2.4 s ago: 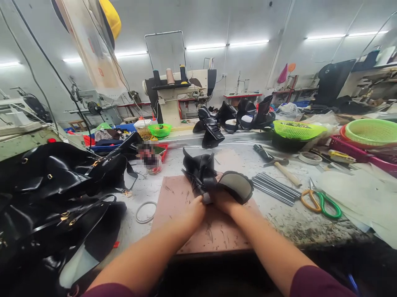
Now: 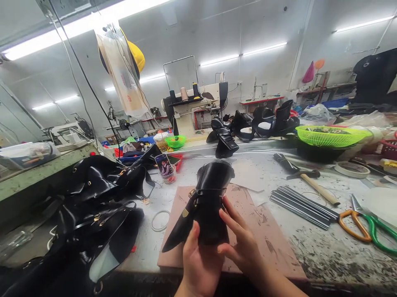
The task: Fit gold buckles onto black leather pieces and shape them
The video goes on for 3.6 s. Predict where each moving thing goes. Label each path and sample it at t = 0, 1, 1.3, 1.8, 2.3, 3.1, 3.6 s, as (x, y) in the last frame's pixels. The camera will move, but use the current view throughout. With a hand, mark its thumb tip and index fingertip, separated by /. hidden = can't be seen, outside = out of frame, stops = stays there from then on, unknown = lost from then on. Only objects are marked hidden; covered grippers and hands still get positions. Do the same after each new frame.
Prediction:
black leather boot upper with gold buckles: (205, 205) (199, 194) (203, 199) (212, 219) (214, 241) stops
left hand: (201, 220)/(207, 212) (195, 218)/(192, 201) (207, 224)/(216, 211) (196, 256)/(184, 225) (194, 275)/(197, 256) (195, 255)/(200, 250) (186, 251)/(189, 240)
right hand: (218, 247)/(222, 211) (227, 231)/(227, 209) (229, 230)/(210, 215) (238, 242)/(228, 228) (235, 256)/(232, 247) (230, 240)/(229, 239) (234, 246)/(229, 235)

